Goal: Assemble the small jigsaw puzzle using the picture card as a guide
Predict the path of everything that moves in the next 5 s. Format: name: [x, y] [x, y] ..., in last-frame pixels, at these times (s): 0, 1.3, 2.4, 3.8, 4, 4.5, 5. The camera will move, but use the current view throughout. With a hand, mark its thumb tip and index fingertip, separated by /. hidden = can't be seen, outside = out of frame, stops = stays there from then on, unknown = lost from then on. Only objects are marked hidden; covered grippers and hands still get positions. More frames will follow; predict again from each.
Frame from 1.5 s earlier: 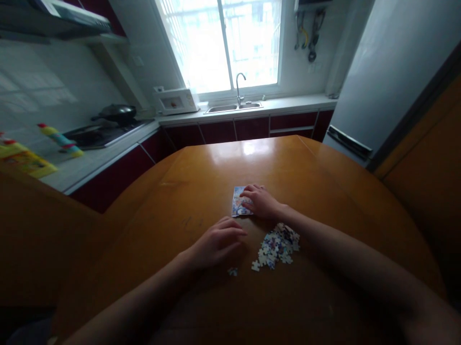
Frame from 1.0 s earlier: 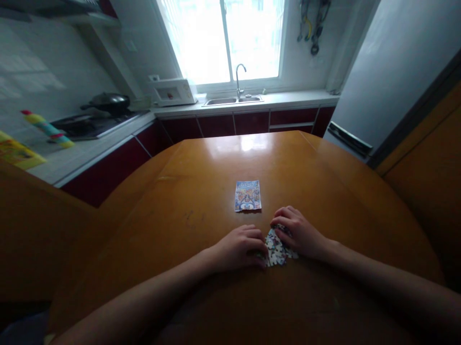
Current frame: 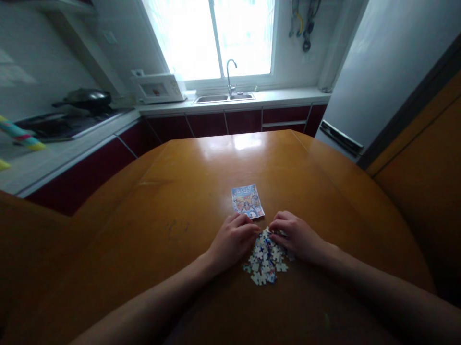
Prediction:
purple and white puzzle piece: [269, 232] [276, 222] stops
left hand: [258, 233]/[261, 232] [247, 234]/[243, 240] [258, 231]/[261, 233] [253, 246]/[251, 247] [245, 238]/[244, 241] [237, 239]/[237, 243] [241, 247]/[245, 245]
right hand: [272, 236]/[272, 236] [289, 225]/[292, 234] [286, 227]/[287, 233] [280, 243]/[284, 249] [279, 242]/[281, 247] [278, 239]/[279, 245] [277, 243]/[270, 242]

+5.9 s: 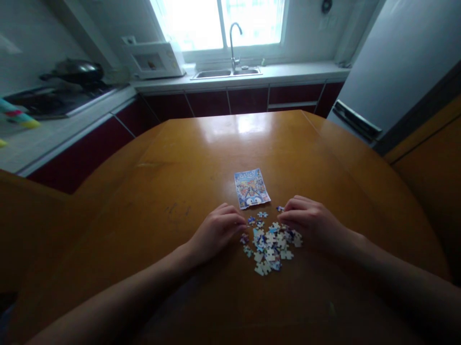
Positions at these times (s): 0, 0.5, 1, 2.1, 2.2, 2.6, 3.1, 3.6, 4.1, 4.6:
dark blue puzzle piece: hidden hidden hidden hidden hidden [305, 203] [304, 212] [309, 215] [314, 218] [314, 218]
left hand: [247, 228]/[246, 229] [237, 236]/[239, 235] [236, 238]/[238, 236] [252, 242]/[258, 241] [250, 243]/[259, 241] [243, 230]/[249, 229] [245, 222]/[247, 222] [253, 247]/[258, 245] [254, 253]/[262, 247] [253, 256]/[255, 258]
right hand: [283, 220]/[279, 224] [299, 203]/[295, 205] [321, 254]/[323, 265] [276, 248]/[279, 255] [277, 248]/[280, 253] [304, 203]/[305, 208] [304, 220]/[306, 225] [284, 246]/[285, 250] [296, 266]/[299, 277] [287, 255]/[286, 261]

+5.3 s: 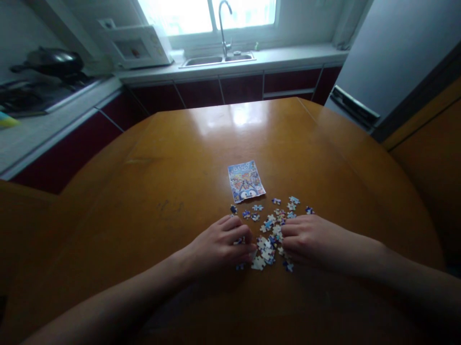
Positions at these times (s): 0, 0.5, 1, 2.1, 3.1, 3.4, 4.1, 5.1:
left hand: [255, 257]/[255, 250] [250, 246]/[249, 245] [257, 277]/[255, 260] [250, 278]/[245, 273] [256, 256]/[261, 245] [256, 258]/[261, 251] [254, 263]/[256, 256] [251, 248]/[251, 245]
right hand: [285, 251]/[284, 259] [296, 246]/[296, 254] [285, 253]/[282, 263] [284, 243]/[284, 249] [274, 273]/[278, 273] [290, 247]/[290, 255] [281, 258]/[287, 264] [276, 244]/[280, 253]

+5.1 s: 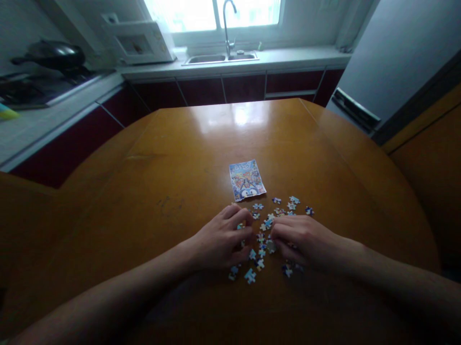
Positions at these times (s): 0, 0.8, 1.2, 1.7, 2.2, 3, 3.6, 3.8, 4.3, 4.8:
multicolored puzzle piece: hidden [269, 251] [271, 289] stops
left hand: [252, 246]/[252, 242] [246, 243]/[254, 240] [217, 268]/[228, 258] [254, 246]/[262, 242] [270, 273]/[276, 265] [277, 266]/[272, 261] [272, 261]/[268, 263] [275, 276]/[269, 270] [267, 228]/[273, 222] [258, 226]/[255, 226]
right hand: [277, 242]/[281, 250] [275, 256]/[277, 265] [272, 273]/[274, 271] [281, 248]/[281, 246] [315, 241]/[315, 249] [283, 255]/[276, 250] [291, 254]/[287, 259] [287, 251]/[285, 259] [278, 236]/[277, 238] [282, 229]/[284, 232]

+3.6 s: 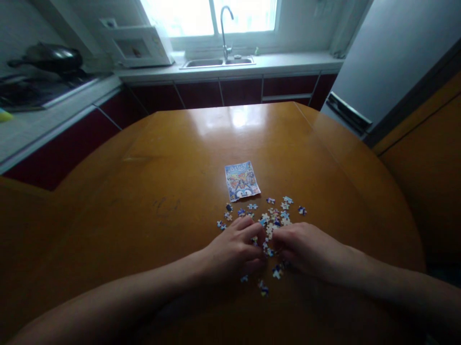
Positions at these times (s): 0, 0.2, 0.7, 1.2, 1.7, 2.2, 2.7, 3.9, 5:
left hand: [265, 260]/[261, 262] [267, 274]/[262, 269] [260, 228]/[266, 222] [252, 226]/[249, 226] [257, 217]/[257, 216] [255, 224]/[255, 225] [258, 228]/[260, 229] [254, 221]/[258, 219] [261, 213]/[262, 216]
right hand: [284, 253]/[279, 258] [280, 250]/[277, 258] [272, 236]/[270, 237] [275, 229]/[277, 231] [270, 236]/[271, 241] [285, 221]/[287, 228] [309, 209]/[311, 216] [316, 221]/[315, 223] [295, 201]/[291, 202]

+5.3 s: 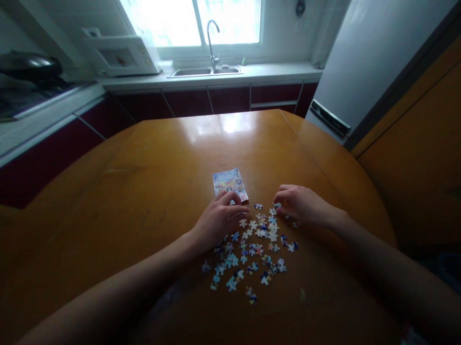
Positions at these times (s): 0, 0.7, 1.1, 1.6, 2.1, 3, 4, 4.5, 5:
pale puzzle piece: hidden hidden hidden hidden hidden hidden hidden [280, 205] [313, 256]
left hand: [247, 214]/[251, 214] [246, 224]/[248, 223] [246, 225]/[243, 227] [252, 225]/[256, 226] [256, 226]/[253, 223] [263, 241]/[265, 233] [261, 232]/[259, 234] [260, 237]/[261, 237] [257, 228]/[263, 225]
right hand: [279, 209]/[278, 209] [284, 208]/[285, 211] [276, 229]/[278, 232] [277, 214]/[279, 222] [282, 204]/[282, 208] [273, 231]/[273, 233] [264, 232]/[259, 235] [285, 207]/[286, 216] [326, 262]/[315, 261]

